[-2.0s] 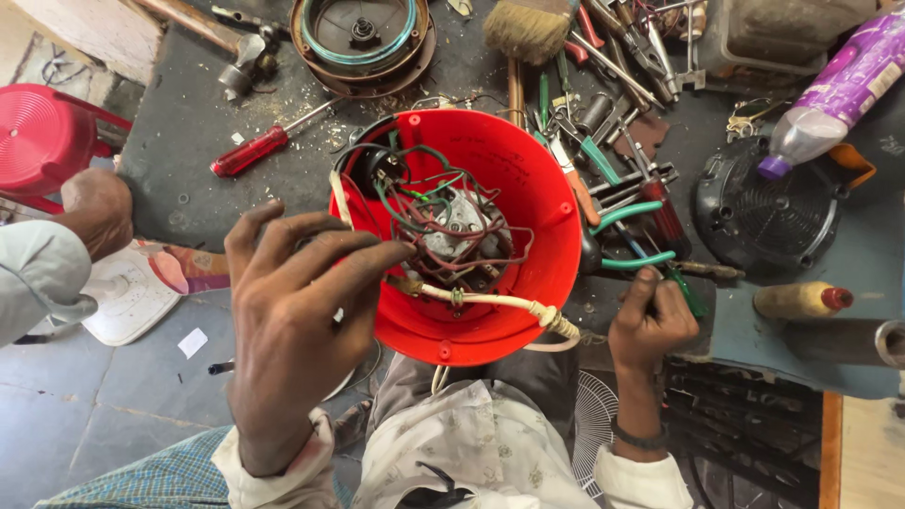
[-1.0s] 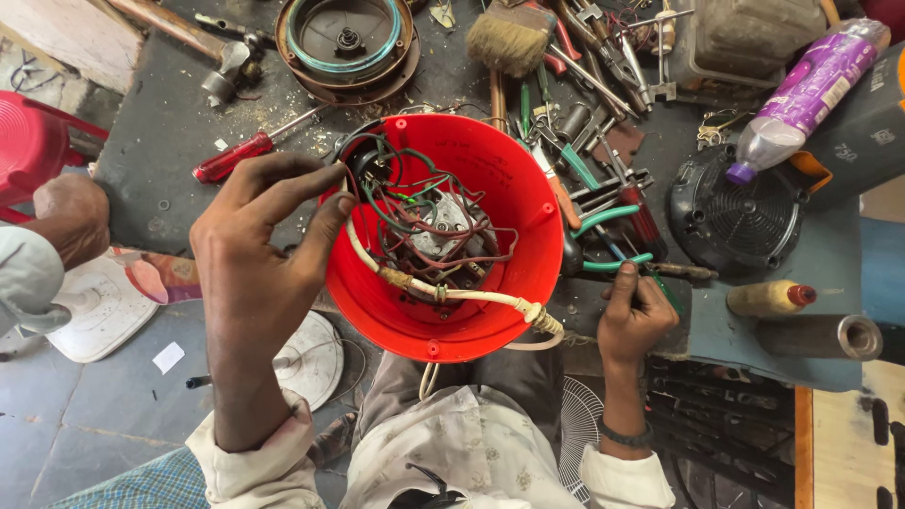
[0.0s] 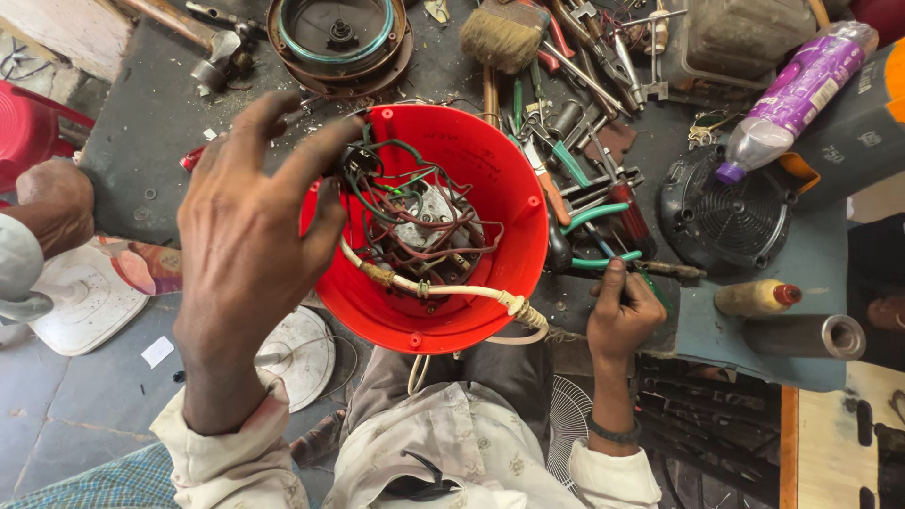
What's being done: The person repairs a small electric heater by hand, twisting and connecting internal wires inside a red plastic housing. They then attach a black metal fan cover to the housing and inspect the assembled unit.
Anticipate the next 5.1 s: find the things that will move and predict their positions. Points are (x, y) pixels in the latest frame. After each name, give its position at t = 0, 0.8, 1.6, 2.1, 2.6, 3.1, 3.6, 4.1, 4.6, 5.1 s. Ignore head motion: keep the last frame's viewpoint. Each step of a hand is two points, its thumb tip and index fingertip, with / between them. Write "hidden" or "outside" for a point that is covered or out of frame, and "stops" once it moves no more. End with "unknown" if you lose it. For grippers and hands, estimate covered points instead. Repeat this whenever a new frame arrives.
plastic bottle with purple label: (797, 99) (797, 99) (797, 99) (797, 99) (797, 99) (797, 99) (797, 99) (797, 99) (765, 111) (761, 111)
left hand: (330, 196)/(339, 138) (308, 219)/(326, 159) (436, 291)/(452, 237) (419, 325)/(445, 268) (252, 332)/(280, 251) (228, 288)/(249, 237) (203, 300)/(238, 265) (252, 311)/(281, 295) (269, 302)/(293, 295) (264, 299)/(287, 292)
right hand: (617, 257)/(598, 287) (615, 258)/(598, 285) (609, 260)/(594, 286) (606, 259)/(595, 286) (604, 263)/(594, 289) (603, 268)/(593, 295) (666, 230)/(711, 197) (673, 208)/(707, 186) (673, 212)/(703, 188) (671, 217)/(714, 190)

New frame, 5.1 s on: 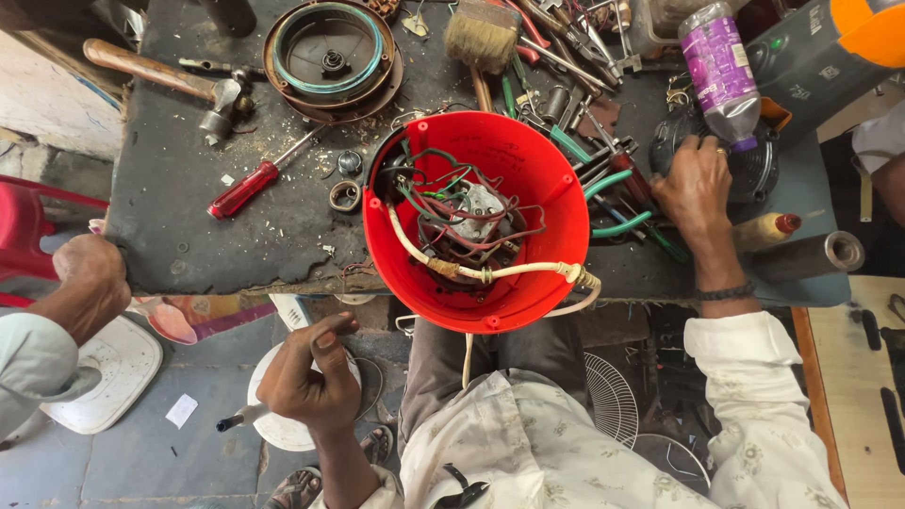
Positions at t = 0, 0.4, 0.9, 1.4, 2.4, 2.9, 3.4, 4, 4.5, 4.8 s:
black round vented cover: (714, 158) (691, 116) (635, 107) (698, 208) (592, 267) (529, 239) (527, 218) (525, 236) (579, 198) (629, 237)
plastic bottle with purple label: (720, 71) (726, 47) hidden hidden hidden (703, 134) stops
left hand: (324, 321)/(339, 312) (321, 323)/(337, 314) (322, 311)/(343, 303) (344, 226)/(349, 195) (395, 271)/(373, 148) (453, 282)/(405, 188) (448, 315)/(401, 210) (436, 270)/(400, 185) (360, 40)/(384, 48) (390, 40)/(394, 50)
right hand: (658, 180)/(691, 149) (658, 146)/(686, 105) (662, 175)/(669, 104) (664, 239)/(672, 176) (642, 213)/(618, 190) (607, 202)/(584, 175) (599, 214)/(595, 187) (599, 217)/(592, 190) (587, 327)/(611, 240) (504, 296)/(519, 245)

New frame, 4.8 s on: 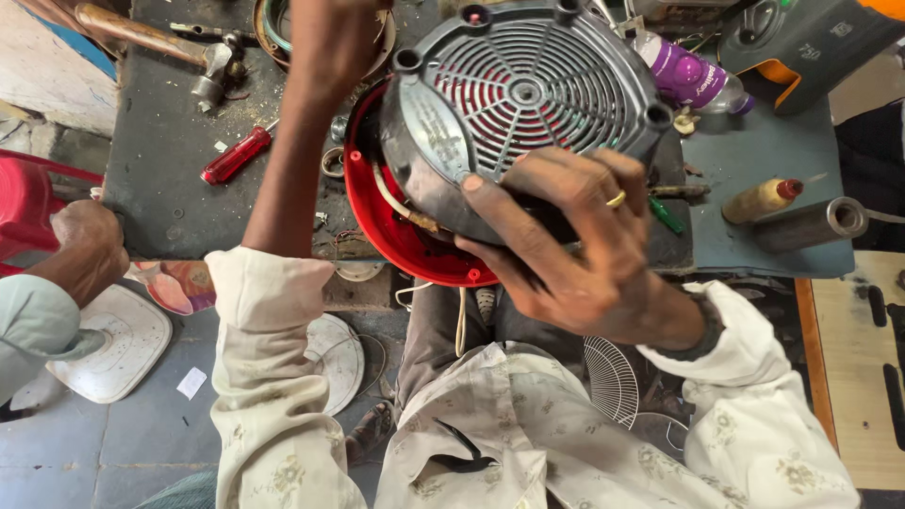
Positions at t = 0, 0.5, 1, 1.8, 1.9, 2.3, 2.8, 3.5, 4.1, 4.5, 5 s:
black round vented cover: (520, 120) (497, 146) (482, 151) (466, 155) (465, 151) (448, 148) (434, 117) (568, 105) (527, 71) (501, 137) (490, 149)
left hand: outside/(376, 3) (278, 99)/(330, 56) (424, 241)/(349, 129) (338, 178)/(334, 103) (323, 172)/(324, 94) (278, 160)/(300, 78) (252, 55)/(303, 25) (379, 14)/(412, 14) (406, 45)/(406, 5) (415, 39)/(418, 34) (399, 36)/(409, 30)
right hand: (472, 246)/(481, 187) (434, 298)/(458, 216) (588, 102)/(539, 75) (585, 107)/(550, 66) (592, 96)/(539, 75) (594, 116)/(536, 66) (587, 114)/(576, 52) (681, 102)/(690, 19) (593, 226)/(673, 126) (701, 90)/(722, 4) (584, 127)/(572, 44)

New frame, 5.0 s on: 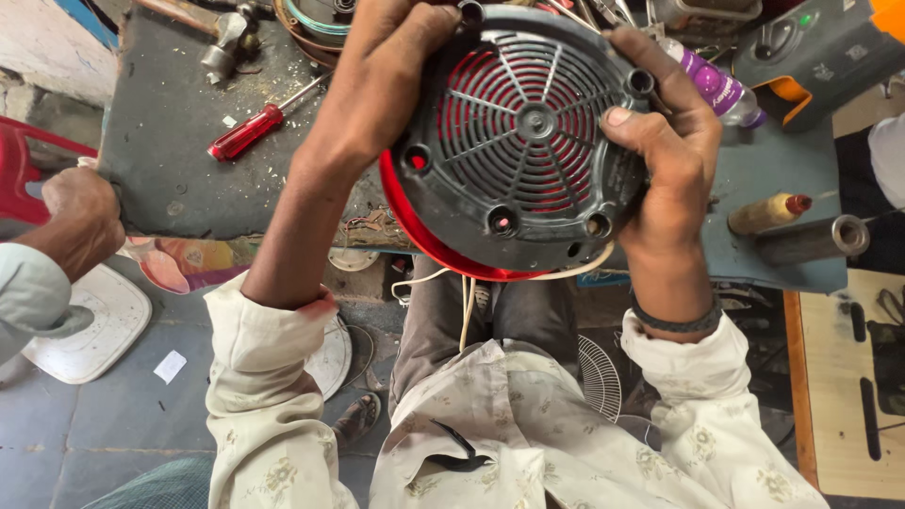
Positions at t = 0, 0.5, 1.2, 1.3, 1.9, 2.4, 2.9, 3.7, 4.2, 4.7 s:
black round vented cover: (520, 141) (520, 150) (504, 139) (497, 148) (498, 145) (496, 148) (505, 142) stops
red plastic housing with wires and cord: (467, 219) (461, 198) (484, 197) (488, 190) (494, 199) (494, 195) (502, 200) (497, 193) stops
left hand: (436, 19)/(445, 13) (354, 53)/(425, 17) (383, 37)/(448, 27) (393, 37)/(446, 25) (398, 31)/(452, 29) (396, 30)/(451, 31) (387, 26)/(440, 33) (349, 54)/(425, 37) (358, 55)/(434, 37) (365, 43)/(438, 40)
right hand: (622, 124)/(615, 40) (614, 133)/(601, 64) (599, 111)/(593, 50) (588, 119)/(585, 63) (580, 142)/(595, 69) (591, 132)/(596, 68) (568, 130)/(598, 61) (646, 106)/(586, 49) (613, 124)/(580, 56) (611, 137)/(583, 51)

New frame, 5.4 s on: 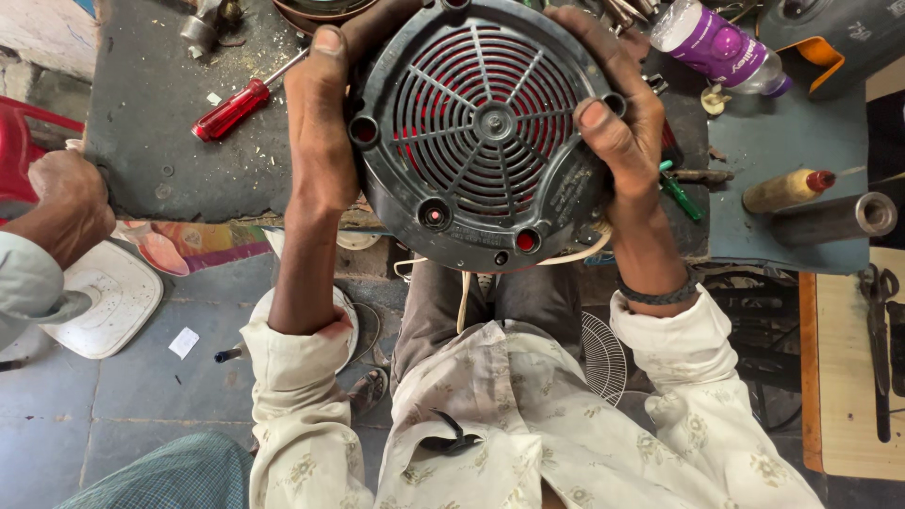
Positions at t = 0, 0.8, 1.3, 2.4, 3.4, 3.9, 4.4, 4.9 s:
black round vented cover: (486, 134) (483, 128) (484, 128) (477, 132) (483, 122) (516, 64) (523, 60) (521, 56)
red plastic housing with wires and cord: (486, 187) (479, 193) (482, 192) (480, 191) (477, 209) (478, 168) stops
left hand: (317, 33)/(401, 10) (315, 35)/(400, 23) (325, 39)/(404, 25) (325, 39)/(405, 25) (326, 75)/(389, 44) (368, 13)/(403, 28) outside/(419, 11) outside
right hand: (597, 128)/(572, 20) (590, 106)/(560, 31) (574, 108)/(552, 22) (570, 106)/(548, 22) (587, 84)/(568, 28) unknown

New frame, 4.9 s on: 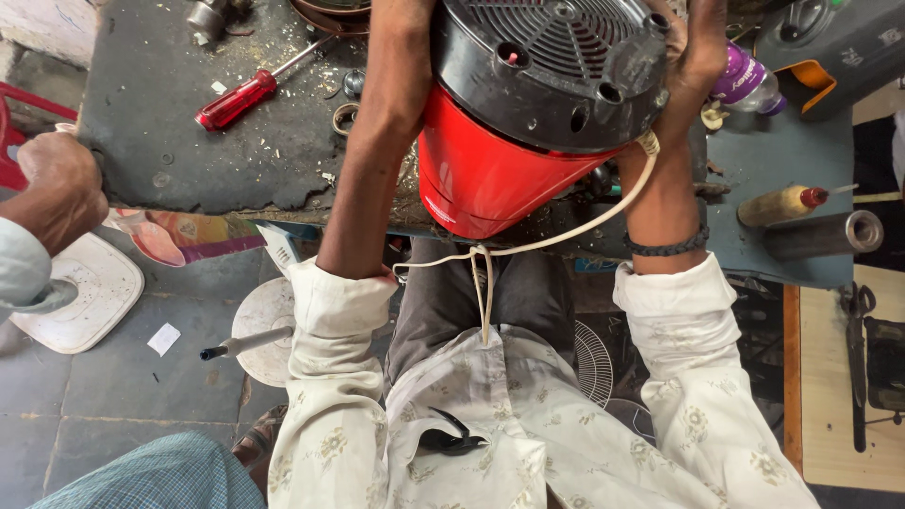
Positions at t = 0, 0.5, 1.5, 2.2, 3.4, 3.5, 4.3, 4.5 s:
black round vented cover: (552, 59) (540, 70) (547, 73) (542, 78) (537, 110) (540, 105) (543, 98) (530, 100)
red plastic housing with wires and cord: (503, 167) (496, 177) (492, 181) (491, 185) (534, 148) (538, 143) (542, 132) (529, 142)
left hand: outside outside (443, 8)/(441, 30) (440, 14)/(442, 40) (445, 83)/(463, 58) (451, 78)/(468, 52) (445, 85)/(457, 51) (446, 90)/(452, 47)
right hand: (685, 10)/outside (669, 19)/outside (666, 28)/outside (642, 33)/outside (655, 77)/(617, 39) (671, 76)/(603, 69) (678, 84)/(621, 9) (654, 77)/(596, 15)

